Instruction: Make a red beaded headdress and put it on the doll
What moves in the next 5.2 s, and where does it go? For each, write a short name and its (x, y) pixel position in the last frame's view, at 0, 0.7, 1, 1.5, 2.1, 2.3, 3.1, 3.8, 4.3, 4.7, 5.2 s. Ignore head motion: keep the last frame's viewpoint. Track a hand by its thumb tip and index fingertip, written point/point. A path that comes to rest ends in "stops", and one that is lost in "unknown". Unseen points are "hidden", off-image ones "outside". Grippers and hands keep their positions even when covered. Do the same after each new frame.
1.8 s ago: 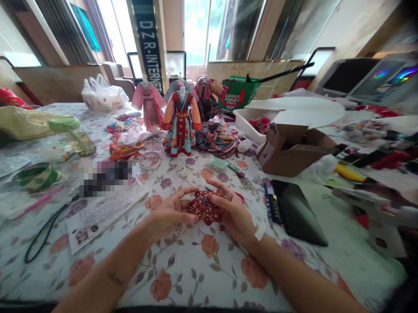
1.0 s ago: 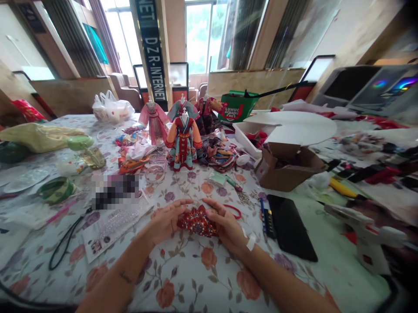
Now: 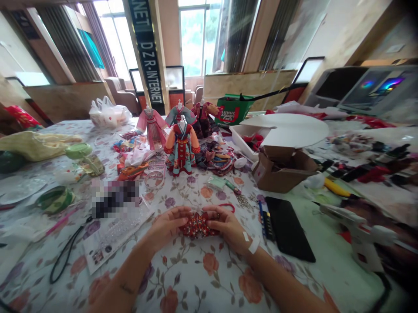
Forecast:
red beaded headdress: (197, 226) (196, 186) (191, 161) (183, 117) (184, 123) (183, 126) (182, 128) stops
left hand: (188, 220)/(191, 209) (186, 190)/(189, 177) (181, 159)/(185, 147) (174, 114)/(178, 103) (176, 120)/(178, 112) (175, 121)/(177, 115) (174, 122)/(173, 115) (172, 130)/(172, 124) (172, 124)/(171, 119) (171, 124)/(169, 122) (173, 129)/(171, 124)
right hand: (207, 224)/(205, 209) (203, 175)/(201, 165) (202, 153)/(197, 142) (192, 111)/(191, 104) (192, 117)/(192, 111) (194, 121)/(194, 115) (194, 123)/(196, 117) (196, 128)/(198, 121) (194, 125)/(196, 120) (195, 125)/(197, 122) (188, 129)/(184, 124)

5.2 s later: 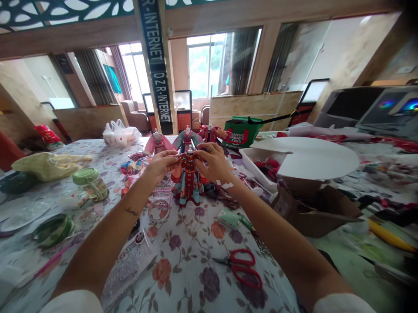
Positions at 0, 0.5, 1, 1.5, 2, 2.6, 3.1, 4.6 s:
left hand: (180, 159)/(177, 154) (191, 166)/(194, 154) (190, 161)/(194, 156) (186, 156)/(191, 153) (184, 154)/(189, 152) (184, 152)/(189, 152) (188, 163)/(192, 155) (170, 153)/(171, 153)
right hand: (196, 160)/(192, 155) (194, 162)/(190, 157) (194, 161)/(190, 158) (195, 159)/(191, 155) (194, 157)/(191, 155) (195, 155)/(192, 155) (195, 160)/(191, 155) (213, 151)/(210, 149)

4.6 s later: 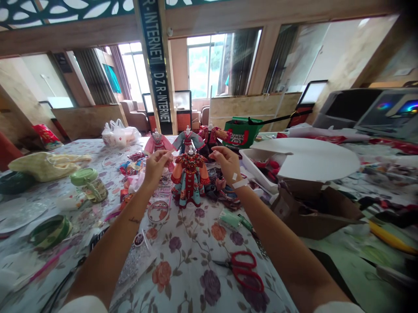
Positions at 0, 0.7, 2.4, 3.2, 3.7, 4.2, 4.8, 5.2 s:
left hand: (171, 154)/(171, 154) (176, 158)/(174, 155) (179, 162)/(175, 160) (150, 159)/(157, 164) (158, 167)/(161, 170) (179, 163)/(173, 163) (180, 165)/(175, 164) (170, 156)/(170, 157)
right hand: (214, 152)/(211, 150) (207, 160)/(210, 155) (203, 161)/(207, 156) unknown

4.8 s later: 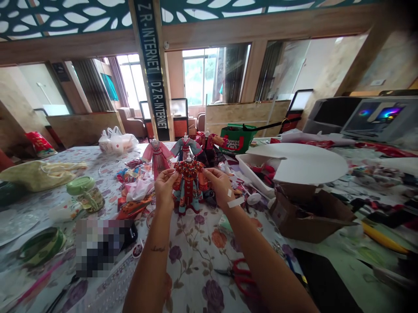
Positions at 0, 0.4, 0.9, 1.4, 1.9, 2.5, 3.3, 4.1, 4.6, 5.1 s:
left hand: (180, 172)/(174, 171) (169, 163)/(169, 164) (176, 162)/(175, 160) (184, 158)/(183, 157) (184, 156)/(181, 153) (179, 159)/(177, 155) (182, 155)/(180, 152) (180, 160)/(179, 156) (177, 159)/(176, 157) (174, 161)/(172, 159)
right hand: (203, 169)/(202, 173) (211, 162)/(208, 168) (203, 161)/(203, 164) (199, 156)/(197, 160) (198, 154)/(198, 158) (198, 156)/(199, 155) (196, 156)/(199, 151) (199, 155)/(198, 157) (203, 161)/(204, 161) (202, 165)/(204, 161)

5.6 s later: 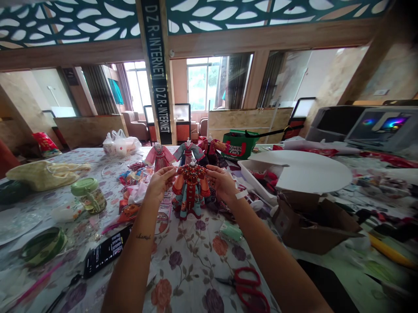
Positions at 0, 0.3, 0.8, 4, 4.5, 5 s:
red beaded headdress: (192, 173) (192, 173) (192, 173) (189, 153) (186, 155) hidden
doll in orange and teal robe: (191, 191) (191, 191) (191, 191) (188, 172) (184, 177) hidden
right hand: (206, 171)/(209, 168) (207, 169)/(209, 166) (208, 170)/(209, 168) (187, 136)/(189, 134) (184, 134)/(186, 135) unknown

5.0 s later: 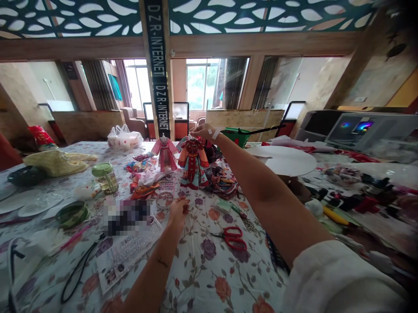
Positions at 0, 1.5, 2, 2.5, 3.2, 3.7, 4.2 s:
red beaded headdress: hidden (201, 156) (203, 157) (205, 150) (185, 144) (181, 148) (180, 147)
doll in orange and teal robe: hidden (197, 166) (199, 168) (203, 164) (185, 157) (181, 160) (180, 159)
doll in pink robe: (165, 155) hidden hidden (169, 143) stops

